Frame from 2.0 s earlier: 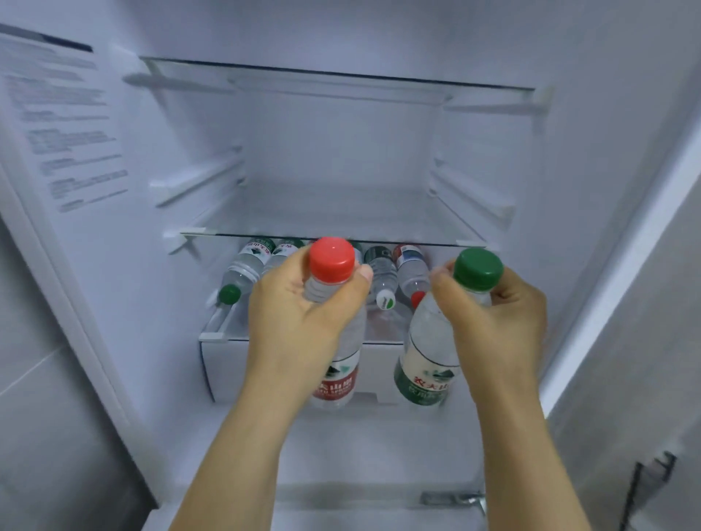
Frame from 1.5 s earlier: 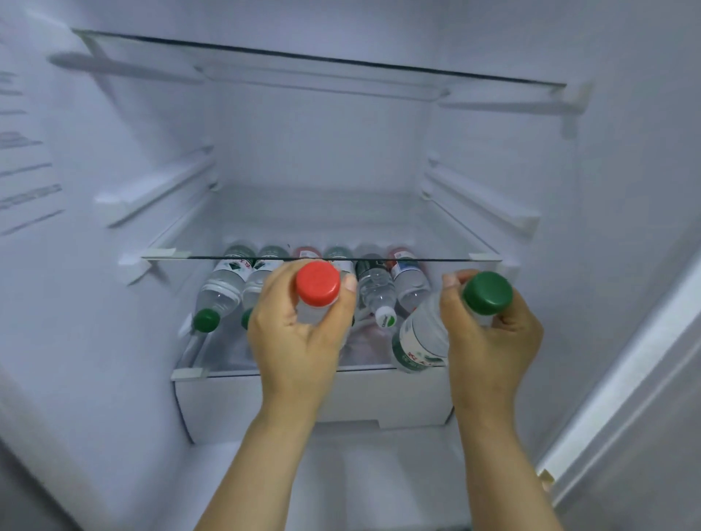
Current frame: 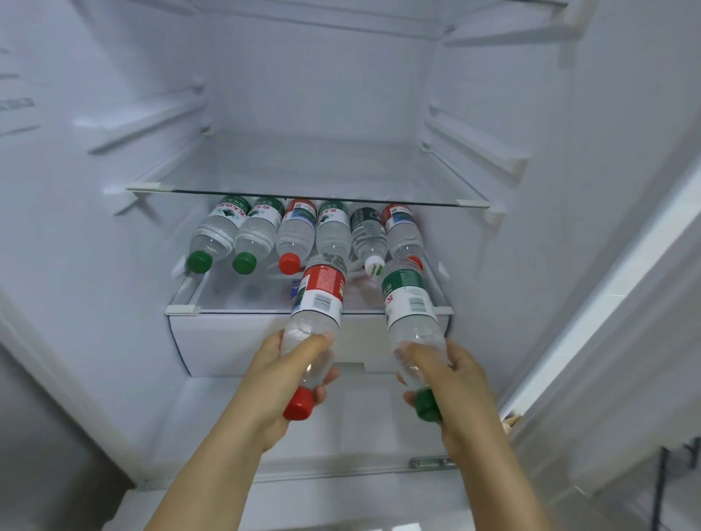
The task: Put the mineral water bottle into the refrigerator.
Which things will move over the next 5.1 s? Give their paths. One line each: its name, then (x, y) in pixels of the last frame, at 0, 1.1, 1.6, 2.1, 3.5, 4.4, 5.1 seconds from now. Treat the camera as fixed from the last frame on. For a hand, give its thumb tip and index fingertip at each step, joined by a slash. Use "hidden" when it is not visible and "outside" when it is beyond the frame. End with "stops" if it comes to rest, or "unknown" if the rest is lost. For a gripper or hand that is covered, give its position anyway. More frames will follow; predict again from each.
red-capped water bottle: (314, 323) (336, 253) (346, 229) (351, 217) (335, 198) hidden hidden
green-capped water bottle: (412, 326) (405, 259) (404, 236) (396, 228) (396, 219) (396, 219) hidden
left hand: (333, 335)/(319, 326) (347, 272)/(347, 260) (349, 254)/(349, 256) (360, 237)/(354, 251) (364, 292)/(368, 255) unknown
right hand: (400, 348)/(415, 335) (390, 274)/(407, 254) (407, 261)/(409, 247) (406, 267)/(403, 252) (415, 315)/(420, 292) unknown

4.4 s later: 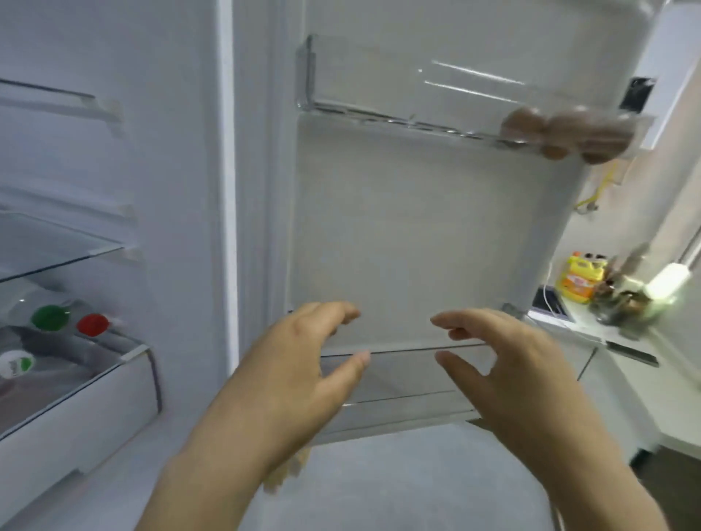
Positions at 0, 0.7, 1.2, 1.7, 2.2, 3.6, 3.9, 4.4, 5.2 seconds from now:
left hand: (374, 346)/(372, 298) outside outside unknown
right hand: (439, 366)/(428, 331) outside unknown

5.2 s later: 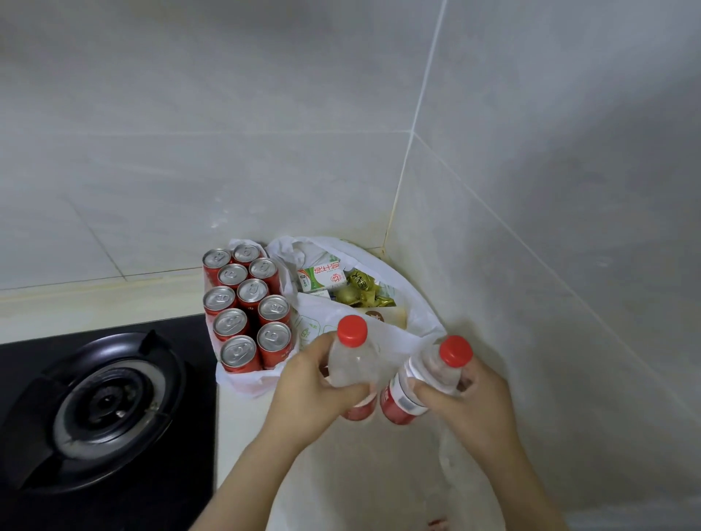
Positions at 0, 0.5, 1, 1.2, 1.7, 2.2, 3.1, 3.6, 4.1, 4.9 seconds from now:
red-capped water bottle: (354, 370) (279, 252) hidden hidden hidden hidden hidden hidden hidden hidden
red-capped water bottle: (423, 382) (426, 232) hidden hidden hidden hidden hidden hidden hidden hidden
left hand: (366, 389)/(360, 349) (325, 256)/(297, 188) unknown
right hand: (411, 386)/(422, 367) (422, 199)/(444, 168) unknown

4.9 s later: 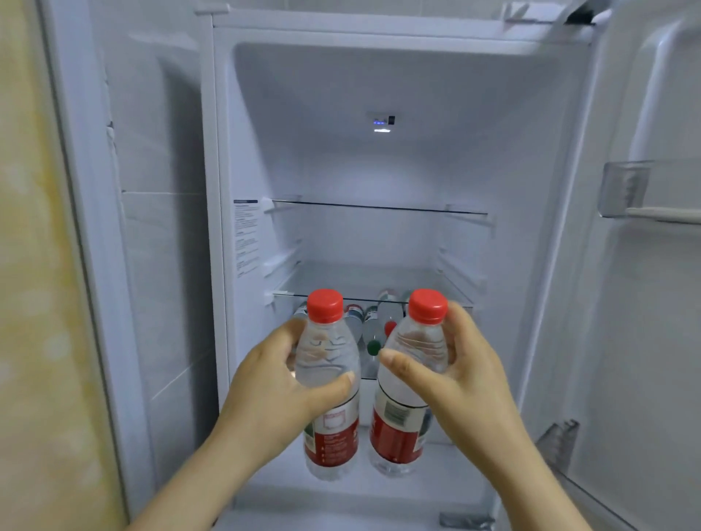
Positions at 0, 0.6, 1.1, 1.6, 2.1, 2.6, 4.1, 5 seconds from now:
red-capped water bottle: (329, 389) (308, 307) (314, 316) (330, 320) (328, 318) (331, 321) (338, 304) (338, 301)
red-capped water bottle: (409, 385) (371, 319) (360, 311) (361, 320) (365, 322) (364, 319) (363, 306) (362, 304)
left hand: (353, 381)/(338, 341) (323, 315)/(309, 288) (325, 323)/(308, 298) (342, 330)/(326, 304) (334, 335)/(325, 301) (331, 347)/(328, 311) (339, 327)/(331, 303) (335, 334)/(331, 310)
right hand: (383, 357)/(404, 324) (351, 308)/(375, 287) (342, 310)/(362, 288) (346, 331)/(364, 302) (355, 341)/(366, 317) (360, 345)/(360, 312) (362, 329)/(362, 311) (364, 335)/(365, 313)

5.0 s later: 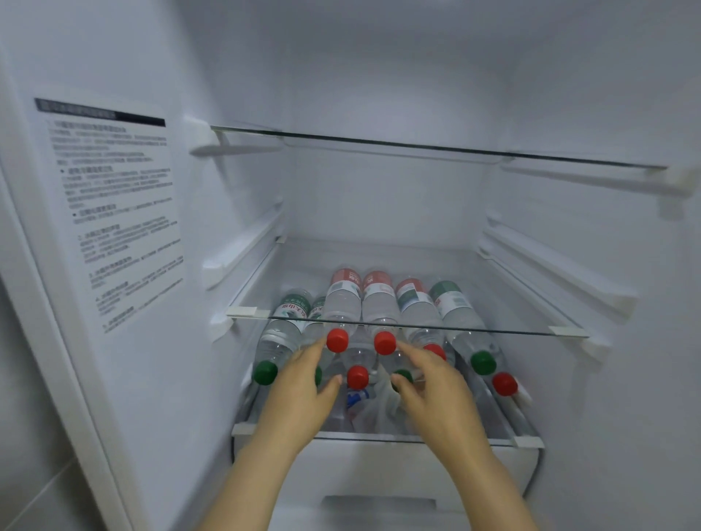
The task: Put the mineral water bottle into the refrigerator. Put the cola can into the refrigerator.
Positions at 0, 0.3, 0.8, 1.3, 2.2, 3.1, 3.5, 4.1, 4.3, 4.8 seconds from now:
left hand: (342, 369)/(333, 326) (360, 389)/(354, 333) (415, 402)/(420, 352) (700, 499)/outside unknown
right hand: (392, 374)/(392, 335) (422, 387)/(416, 352) (494, 423)/(488, 386) outside unknown

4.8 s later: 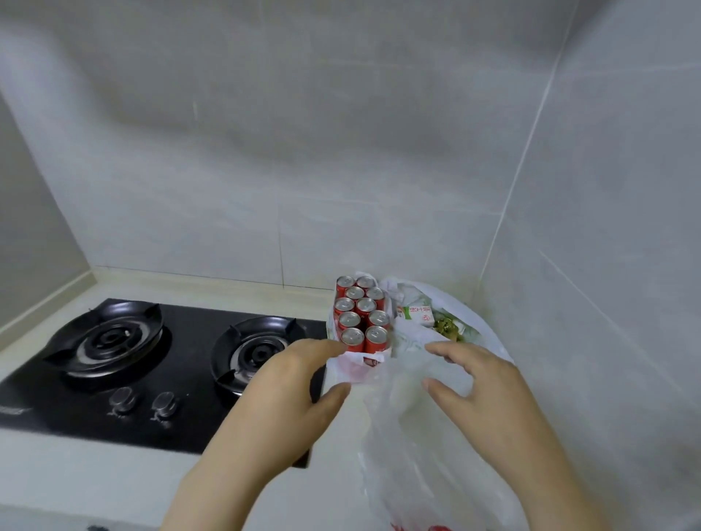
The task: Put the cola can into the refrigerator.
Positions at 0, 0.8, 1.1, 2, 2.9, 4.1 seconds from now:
red cola can: (353, 343) (353, 343) (353, 343) (352, 342) (352, 321) (275, 161)
red cola can: (377, 340) (377, 340) (377, 340) (376, 337) (378, 317) (336, 154)
left hand: (351, 374)/(354, 328) (323, 325)/(328, 303) (332, 325)/(334, 306) (359, 343)/(355, 323) (362, 323)/(352, 303) (277, 126)/(276, 108)
right hand: (424, 381)/(418, 346) (378, 342)/(379, 324) (374, 334)/(376, 322) (372, 342)/(375, 326) (370, 321)/(378, 306) (332, 124)/(339, 101)

